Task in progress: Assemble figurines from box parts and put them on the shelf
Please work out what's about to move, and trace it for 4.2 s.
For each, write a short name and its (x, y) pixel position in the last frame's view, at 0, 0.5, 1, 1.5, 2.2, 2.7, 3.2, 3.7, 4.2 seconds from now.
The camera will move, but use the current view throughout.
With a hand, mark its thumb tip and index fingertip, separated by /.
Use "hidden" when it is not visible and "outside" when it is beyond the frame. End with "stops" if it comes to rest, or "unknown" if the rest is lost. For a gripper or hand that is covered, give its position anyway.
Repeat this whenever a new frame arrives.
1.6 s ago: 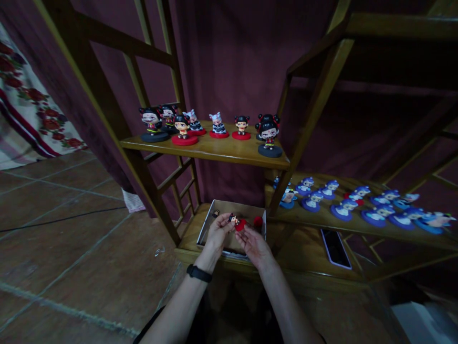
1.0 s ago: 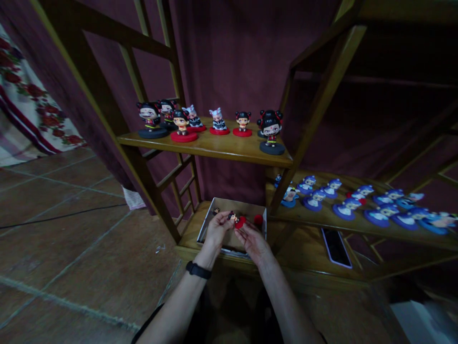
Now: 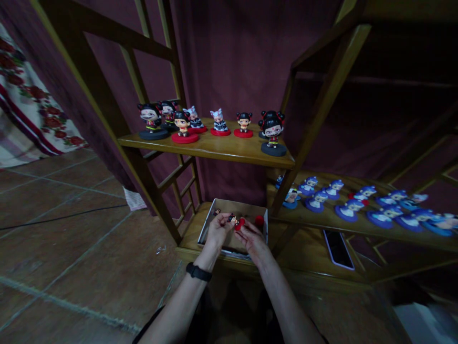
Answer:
small black-haired figurine with red base: (238, 223) (238, 223) (238, 224) (239, 227) (238, 274) (239, 293) (239, 287) stops
left hand: (236, 223)/(231, 216) (237, 224)/(233, 217) (238, 224)/(235, 216) (235, 228)/(233, 216) (238, 271)/(238, 265) (242, 294)/(241, 287) (241, 290)/(239, 282) stops
right hand: (243, 229)/(244, 221) (243, 229)/(244, 220) (243, 230)/(243, 221) (245, 234)/(245, 228) (242, 279)/(242, 270) (241, 293)/(241, 288) (241, 288)/(242, 281) (241, 293)/(242, 283) (240, 291)/(243, 286)

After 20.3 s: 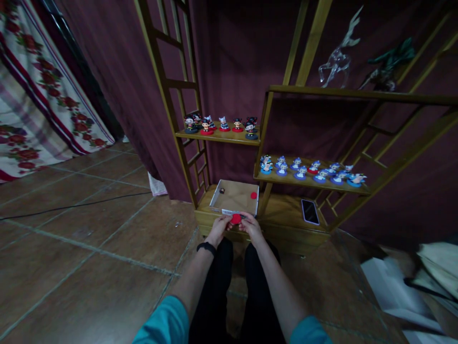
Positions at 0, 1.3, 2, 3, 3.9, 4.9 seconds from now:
left hand: (234, 217)/(234, 221) (237, 219)/(237, 218) (239, 222)/(237, 218) (239, 226)/(240, 216) stops

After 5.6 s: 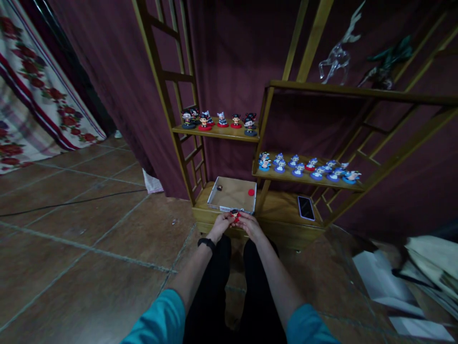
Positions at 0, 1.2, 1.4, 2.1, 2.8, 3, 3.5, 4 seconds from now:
small black-haired figurine with red base: (235, 216) (236, 216) (236, 215) (236, 212) (239, 230) (235, 232) (233, 214) (228, 196)
left hand: (238, 218)/(236, 219) (235, 216)/(235, 215) (235, 216)/(235, 214) (235, 219)/(233, 213) (233, 238)/(235, 230) (229, 239)/(232, 229) (224, 221)/(227, 207) (221, 203)/(222, 190)
right hand: (238, 218)/(237, 214) (238, 218)/(237, 213) (239, 218)/(237, 212) (239, 221)/(238, 213) (240, 244)/(244, 229) (234, 247)/(237, 228) (231, 226)/(232, 207) (229, 203)/(231, 191)

